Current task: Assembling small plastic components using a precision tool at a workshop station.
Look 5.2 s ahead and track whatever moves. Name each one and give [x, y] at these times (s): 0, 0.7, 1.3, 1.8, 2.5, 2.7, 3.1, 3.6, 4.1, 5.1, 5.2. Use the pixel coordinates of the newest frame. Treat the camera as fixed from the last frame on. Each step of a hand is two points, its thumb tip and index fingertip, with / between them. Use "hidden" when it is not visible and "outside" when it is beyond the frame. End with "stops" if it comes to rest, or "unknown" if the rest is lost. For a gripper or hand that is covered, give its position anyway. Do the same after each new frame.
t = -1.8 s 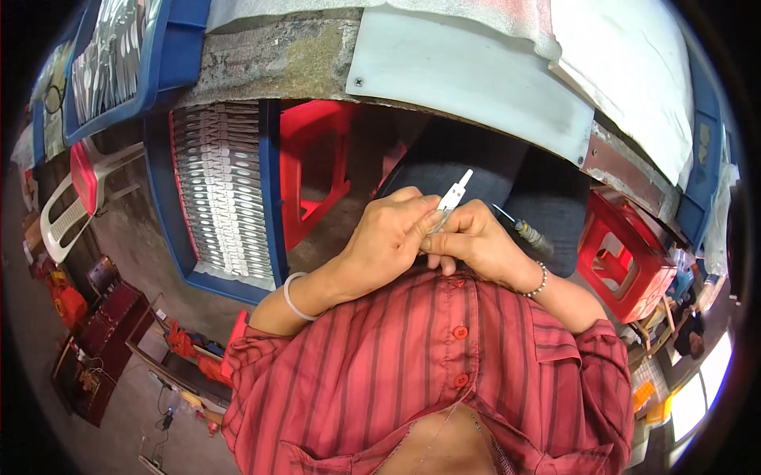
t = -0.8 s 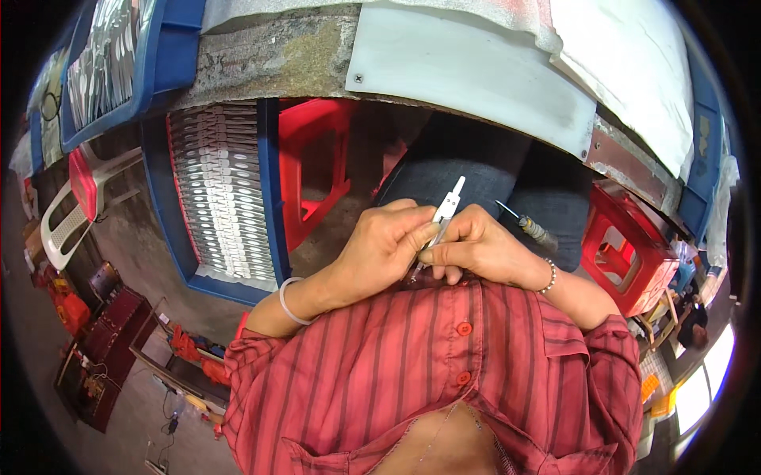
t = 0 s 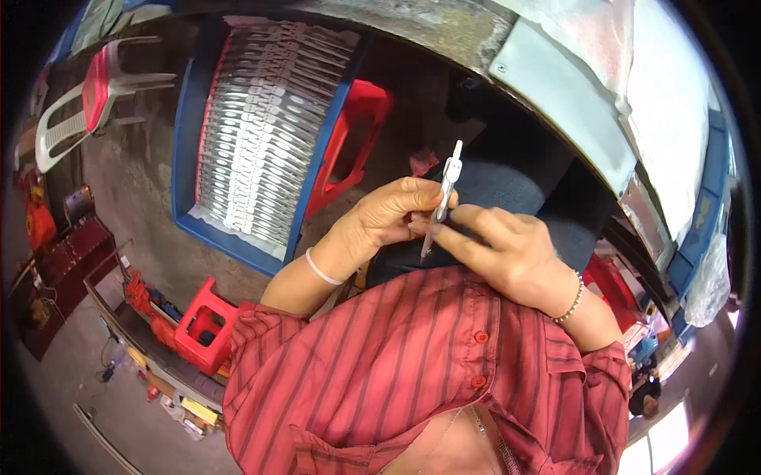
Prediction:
metal drawing compass with white head: [442, 202] [238, 192] [230, 198] [232, 194] [237, 191] [237, 194] [240, 190] hidden hidden hidden hidden
left hand: [435, 188]/[452, 203] [308, 225]/[302, 215] [312, 235]/[307, 233] [319, 230]/[311, 227] [317, 229]/[306, 214] [320, 229]/[307, 213] [322, 229]/[313, 222] [309, 229]/[301, 224] [414, 221]/[402, 187] outside outside
right hand: [474, 245]/[449, 225] [221, 185]/[223, 178] [221, 198]/[216, 189] [221, 191]/[213, 186] [227, 190]/[230, 182] [225, 192]/[231, 188] [224, 184]/[228, 181] [244, 190]/[247, 182] [531, 235]/[536, 212] [503, 214]/[505, 206] [505, 213]/[506, 204]

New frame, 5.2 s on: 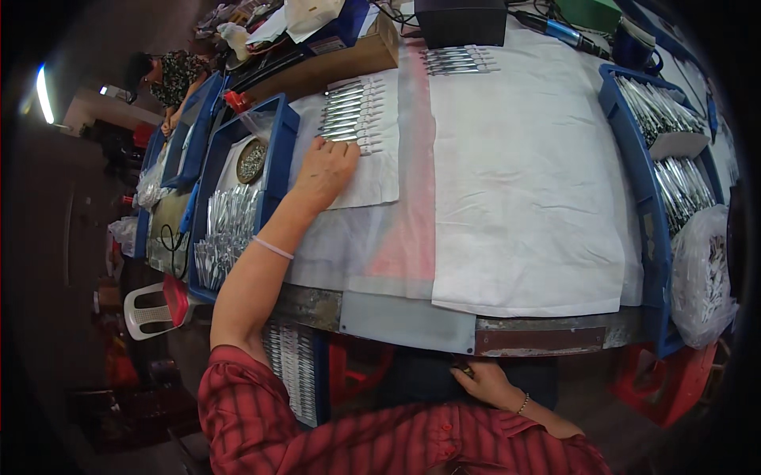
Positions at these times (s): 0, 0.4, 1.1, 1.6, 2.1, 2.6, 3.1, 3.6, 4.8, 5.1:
metal drawing compass with white head: [354, 153] [339, 154] [411, 405] [422, 393] [429, 387] [432, 387] stops
small screwdriver with wrapped handle: [466, 370] [464, 371] [439, 379] [462, 399] [459, 397] [458, 399] [463, 390] [462, 386] [457, 392] [456, 391]
left hand: [344, 160]/[349, 155] [334, 165]/[338, 161] [411, 413]/[420, 404] [430, 385]/[441, 393] [437, 383]/[447, 391] [438, 382]/[439, 389] [439, 380]/[438, 385] [441, 377]/[437, 381] [439, 378]/[441, 388] [440, 378]/[441, 388]
right hand: [455, 375]/[460, 367] [453, 380]/[457, 369] [428, 374]/[424, 372] [468, 412]/[457, 390] [465, 416]/[454, 394] [460, 407]/[457, 389] [462, 394]/[458, 386] [460, 384]/[458, 381] [464, 409]/[450, 392] [463, 403]/[452, 386]

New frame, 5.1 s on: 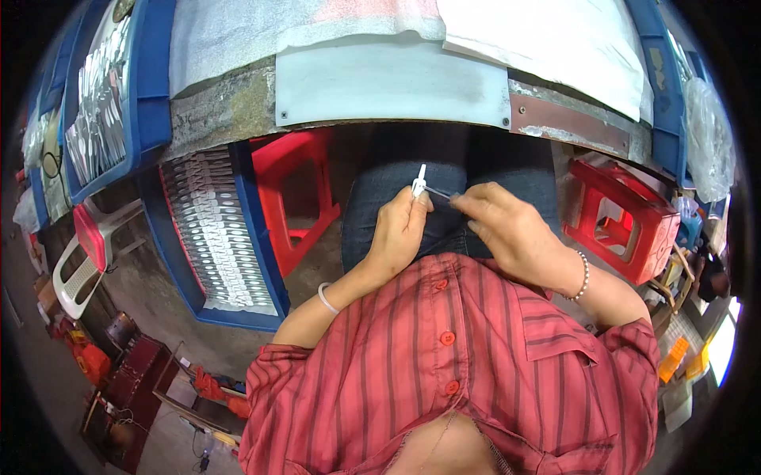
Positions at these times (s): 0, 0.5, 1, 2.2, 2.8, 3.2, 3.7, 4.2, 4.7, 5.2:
left hand: [423, 196]/[426, 211] [423, 197]/[418, 204] [418, 191]/[413, 196] [420, 191]/[417, 196] [416, 184]/[409, 192] [418, 193]/[423, 208] [418, 194]/[421, 206] [419, 194]/[420, 206] [421, 195]/[417, 201] [419, 191]/[415, 196]
right hand: [478, 221]/[459, 196] [458, 210]/[448, 194] [457, 203]/[446, 187] [456, 211]/[445, 192] [445, 199]/[435, 190] [475, 234]/[454, 206] [472, 223]/[453, 198] [470, 220]/[445, 191] [469, 223]/[437, 192] [447, 209]/[436, 205]

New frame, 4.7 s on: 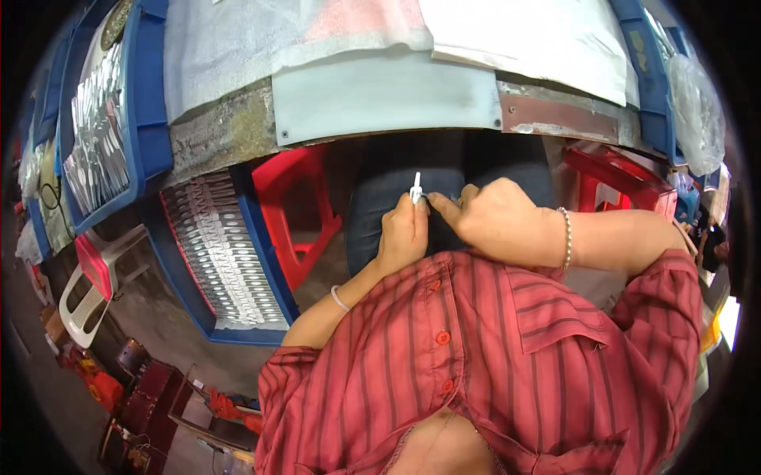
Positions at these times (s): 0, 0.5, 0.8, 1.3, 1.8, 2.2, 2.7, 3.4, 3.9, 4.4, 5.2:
metal drawing compass with white head: [414, 210] [415, 205] [391, 215] [409, 212] [421, 213] [411, 208] [404, 223] [400, 202] [401, 221] [400, 230] [373, 226]
small screwdriver with wrapped handle: [459, 205] [462, 209] [475, 196] [468, 186] stops
left hand: [422, 200]/[419, 207] [420, 197]/[416, 202] [397, 202]/[415, 207] [413, 210]/[415, 200] [417, 211]/[418, 205] [411, 209]/[414, 201] [402, 223]/[405, 220] [396, 201]/[401, 191] [395, 225]/[400, 212] [392, 234]/[397, 221] [355, 220]/[387, 220]
right hand: [471, 223]/[438, 196] [449, 212]/[438, 209] [486, 218]/[469, 188] [407, 234]/[415, 244] [411, 237]/[424, 250] [405, 233]/[417, 246] [400, 247]/[412, 258] [393, 226]/[401, 239] [393, 245]/[403, 260] [395, 256]/[404, 267] [415, 233]/[403, 225]

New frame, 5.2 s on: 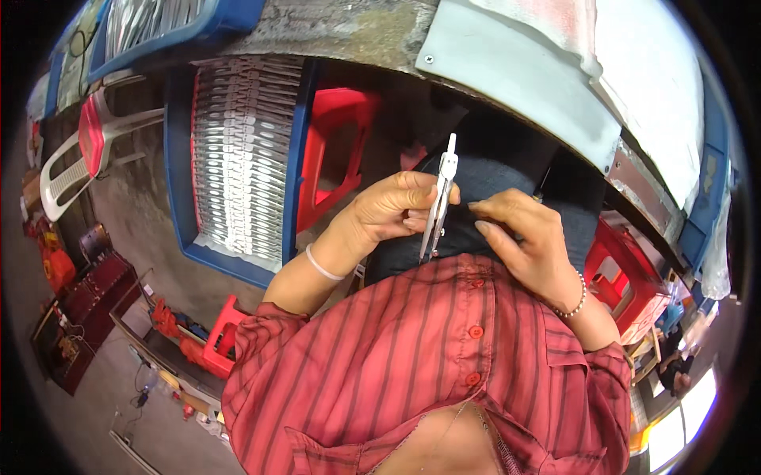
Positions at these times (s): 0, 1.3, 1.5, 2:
metal drawing compass with white head: [440, 199] [224, 214] stops
left hand: [429, 186]/[453, 201] [331, 245]/[327, 236] [328, 248]/[319, 236] [323, 246]/[312, 232]
right hand: [483, 227]/[476, 213] [215, 220]/[211, 210] [218, 222]/[211, 214] [222, 215]/[214, 212]

